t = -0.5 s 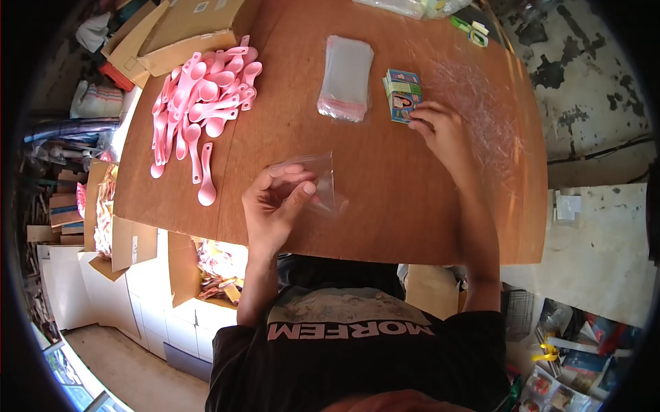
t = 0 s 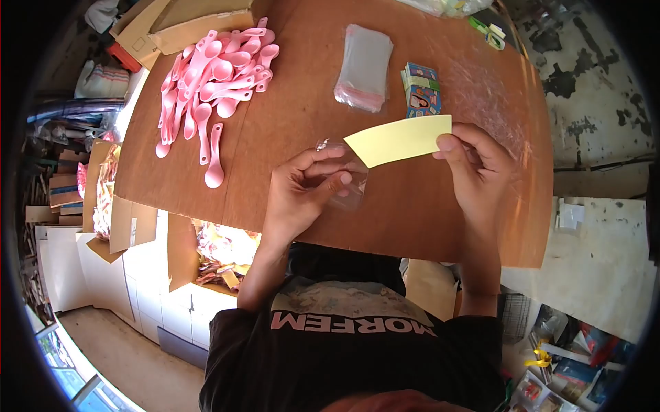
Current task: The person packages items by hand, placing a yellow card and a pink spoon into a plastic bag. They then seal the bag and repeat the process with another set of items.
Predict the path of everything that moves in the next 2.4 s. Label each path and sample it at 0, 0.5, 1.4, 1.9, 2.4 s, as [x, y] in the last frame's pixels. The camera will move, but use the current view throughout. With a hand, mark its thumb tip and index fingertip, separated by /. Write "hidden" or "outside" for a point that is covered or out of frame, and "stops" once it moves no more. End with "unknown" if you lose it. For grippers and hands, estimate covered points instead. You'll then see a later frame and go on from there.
clear plastic bag: [338, 177] [338, 192] [351, 185] [346, 194] [318, 189]
yellow card with printed front: [399, 140] [350, 175] [340, 197] [340, 208] [307, 211]
left hand: [345, 176]/[340, 151] [354, 192]/[355, 170] [364, 189]/[354, 156] [351, 176]/[353, 165] [324, 208]/[315, 180]
right hand: [439, 140]/[443, 128] [376, 161]/[378, 152] [372, 184]/[364, 174] [358, 198]/[353, 180] [337, 183]/[333, 175]

